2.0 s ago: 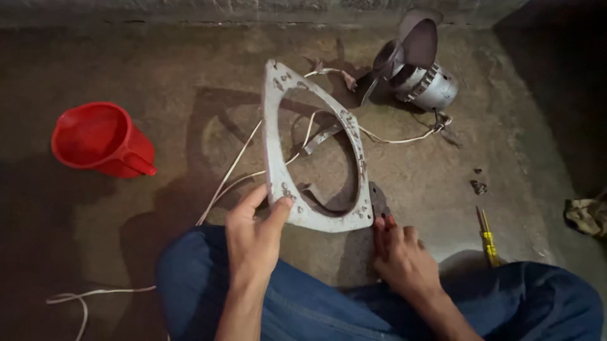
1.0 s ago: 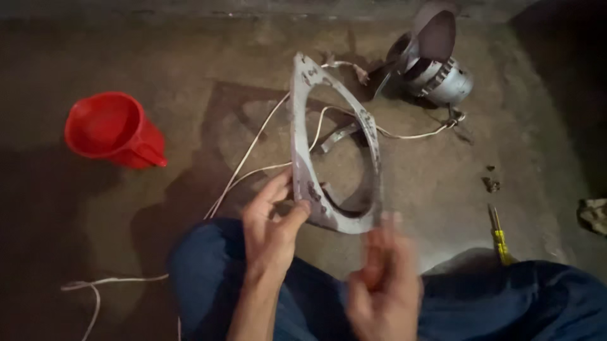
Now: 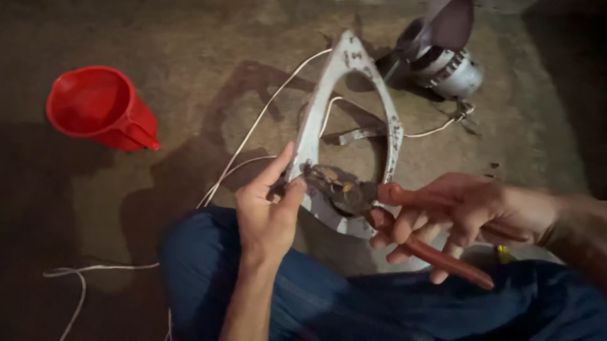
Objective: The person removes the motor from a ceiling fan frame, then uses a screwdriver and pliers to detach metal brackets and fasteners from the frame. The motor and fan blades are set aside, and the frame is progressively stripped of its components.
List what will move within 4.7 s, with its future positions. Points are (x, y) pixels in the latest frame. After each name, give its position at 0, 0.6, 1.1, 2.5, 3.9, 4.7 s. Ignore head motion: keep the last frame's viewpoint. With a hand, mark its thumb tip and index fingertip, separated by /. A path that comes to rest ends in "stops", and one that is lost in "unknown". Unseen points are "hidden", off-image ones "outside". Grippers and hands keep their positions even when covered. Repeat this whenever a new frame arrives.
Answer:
gray metal fan frame: (347, 140) (343, 138) (360, 164) (362, 160) (362, 156) (366, 167)
red-handled pliers: (384, 207) (376, 182) (383, 194) (380, 235) (380, 263) (381, 290)
left hand: (302, 181)/(290, 143) (306, 183)/(294, 147) (306, 183)/(299, 151) (311, 181)/(307, 186) (317, 191)/(317, 198) (312, 195)/(325, 205)
right hand: (463, 236)/(398, 239) (451, 200)/(386, 208) (444, 230)/(454, 228) (443, 255)/(394, 274) (386, 291)/(391, 270) (382, 299)/(398, 300)

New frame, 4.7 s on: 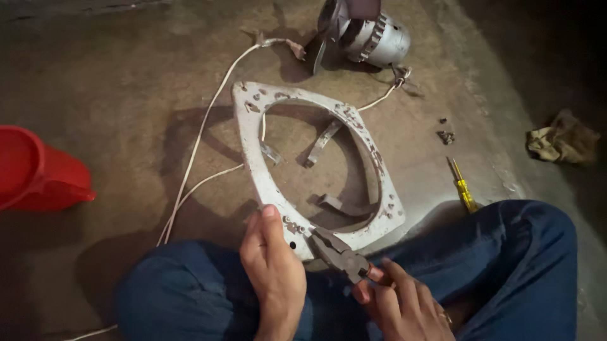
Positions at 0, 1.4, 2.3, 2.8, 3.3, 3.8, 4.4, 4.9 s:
gray metal fan frame: (316, 166) (313, 166) (305, 161) (307, 158) (300, 145) (298, 145) (302, 156) (304, 151)
red-handled pliers: (366, 279) (371, 273) (376, 202) (375, 222) (362, 216) (365, 224) (371, 209) (373, 213)
left hand: (268, 211)/(286, 216) (271, 209)/(292, 215) (268, 197)/(287, 207) (270, 192)/(286, 205) (258, 186)/(279, 201) (258, 187)/(281, 202) (256, 190)/(284, 197) (260, 186)/(281, 199)
right hand: (370, 288)/(384, 285) (367, 295)/(383, 273) (402, 207)/(372, 189) (438, 241)/(393, 227) (429, 231)/(412, 232) (412, 255)/(390, 227) (391, 224)/(405, 184) (386, 227)/(392, 183)

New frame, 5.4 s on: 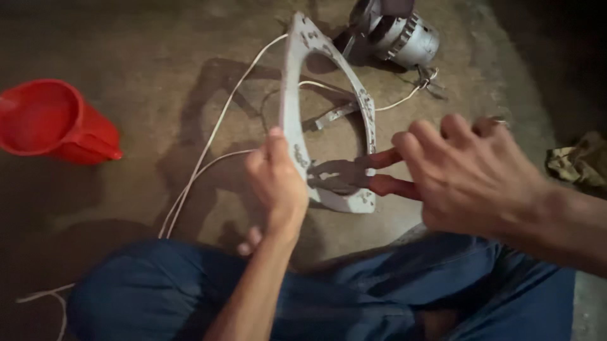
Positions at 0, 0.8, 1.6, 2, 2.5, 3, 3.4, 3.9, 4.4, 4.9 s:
gray metal fan frame: (329, 117) (313, 92) (312, 99) (304, 95) (304, 93) (294, 82) (300, 66) (300, 82) (311, 72) (312, 74)
red-handled pliers: (379, 173) (372, 134) (388, 177) (388, 161) (382, 151) (391, 162) (418, 176) (420, 164) (422, 179) (405, 166)
left hand: (275, 130)/(294, 153) (264, 115)/(291, 133) (275, 117)/(292, 156) (280, 115)/(297, 149) (281, 114)/(297, 147) (277, 117)/(297, 136) (294, 120)/(312, 143) (291, 130)/(311, 151) (301, 130)/(321, 144) (299, 134)/(320, 156)
right hand: (392, 181)/(407, 134) (393, 138)/(417, 86) (444, 201)/(420, 205) (467, 158)/(425, 190) (461, 148)/(421, 178) (438, 173)/(420, 184) (433, 166)/(444, 177) (464, 172)/(442, 180) (445, 186)/(431, 197) (436, 173)/(415, 183)

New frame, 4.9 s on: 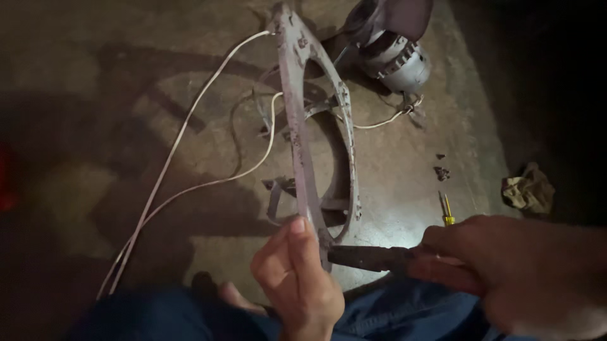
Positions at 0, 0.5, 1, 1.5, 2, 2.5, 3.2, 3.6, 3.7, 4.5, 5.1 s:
gray metal fan frame: (318, 137) (319, 145) (301, 151) (295, 149) (289, 140) (286, 133) (290, 132) (295, 132) (294, 134) (298, 132) (302, 148)
red-handled pliers: (417, 261) (415, 249) (397, 222) (387, 230) (387, 216) (385, 205) (384, 208) (392, 224) (397, 229) (397, 227) (399, 211)
left hand: (297, 222)/(319, 245) (291, 221)/(309, 233) (255, 200)/(290, 218) (254, 198)/(285, 228) (254, 195)/(283, 221) (254, 192)/(283, 224) (255, 188)/(285, 221) (260, 200)/(288, 215) (267, 203)/(295, 221) (266, 200)/(296, 215) (261, 193)/(290, 209)
right hand: (461, 287)/(426, 283) (429, 258)/(427, 226) (410, 236)/(427, 177) (476, 271)/(417, 239) (482, 237)/(418, 235) (485, 198)/(420, 210) (470, 207)/(402, 212) (452, 235)/(442, 238) (442, 244)/(441, 251) (407, 244)/(435, 216) (404, 213)/(431, 168)

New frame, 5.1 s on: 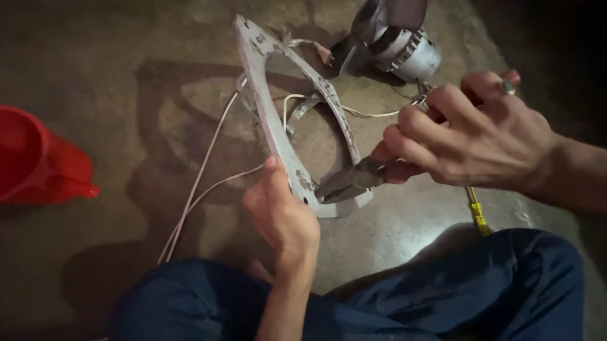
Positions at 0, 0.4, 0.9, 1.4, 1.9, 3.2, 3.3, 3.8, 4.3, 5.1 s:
gray metal fan frame: (302, 121) (301, 121) (293, 115) (281, 106) (276, 101) (301, 104) (301, 106) (297, 115) (300, 122) (281, 105)
red-handled pliers: (389, 166) (391, 182) (396, 181) (382, 166) (389, 158) (428, 185) (419, 184) (397, 170) (408, 192) (388, 158)
left hand: (271, 159)/(298, 175) (268, 159)/(298, 179) (265, 156)/(295, 185) (263, 151)/(289, 182) (261, 148)/(284, 180) (296, 161)/(318, 177) (292, 160)/(315, 176) (276, 163)/(306, 180) (271, 165)/(301, 183) (266, 155)/(292, 184)
right hand: (396, 169)/(410, 123) (419, 203)/(431, 174) (476, 184)/(435, 208) (467, 139)/(444, 179) (453, 140)/(443, 153) (429, 193)/(436, 203) (431, 190)/(433, 197) (394, 167)/(409, 126) (450, 210)/(426, 212) (440, 147)/(426, 167)

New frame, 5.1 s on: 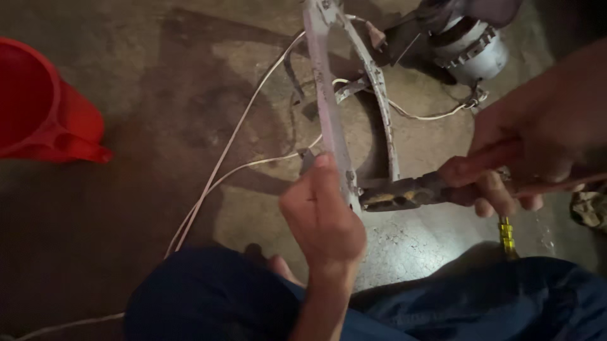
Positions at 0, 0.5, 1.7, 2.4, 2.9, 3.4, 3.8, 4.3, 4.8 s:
gray metal fan frame: (351, 102) (353, 106) (382, 127) (371, 123) (370, 125) (373, 125) (362, 124) (367, 128) (368, 122)
red-handled pliers: (453, 185) (453, 193) (483, 239) (400, 279) (385, 272) (383, 278) (395, 241) (413, 239) (443, 214)
left hand: (322, 159)/(343, 198) (316, 160)/(343, 191) (331, 166)/(353, 202) (319, 172)/(345, 196) (314, 172)/(346, 198) (315, 174)/(347, 191) (297, 173)/(329, 183) (300, 173)/(329, 186) (310, 160)/(339, 192)
right hand: (529, 187)/(498, 204) (498, 213)/(478, 214) (503, 255)/(527, 253) (401, 302)/(402, 276) (387, 292)/(395, 265) (385, 287)/(392, 259) (393, 250)/(399, 218) (411, 248)/(419, 211) (516, 262)/(474, 232)

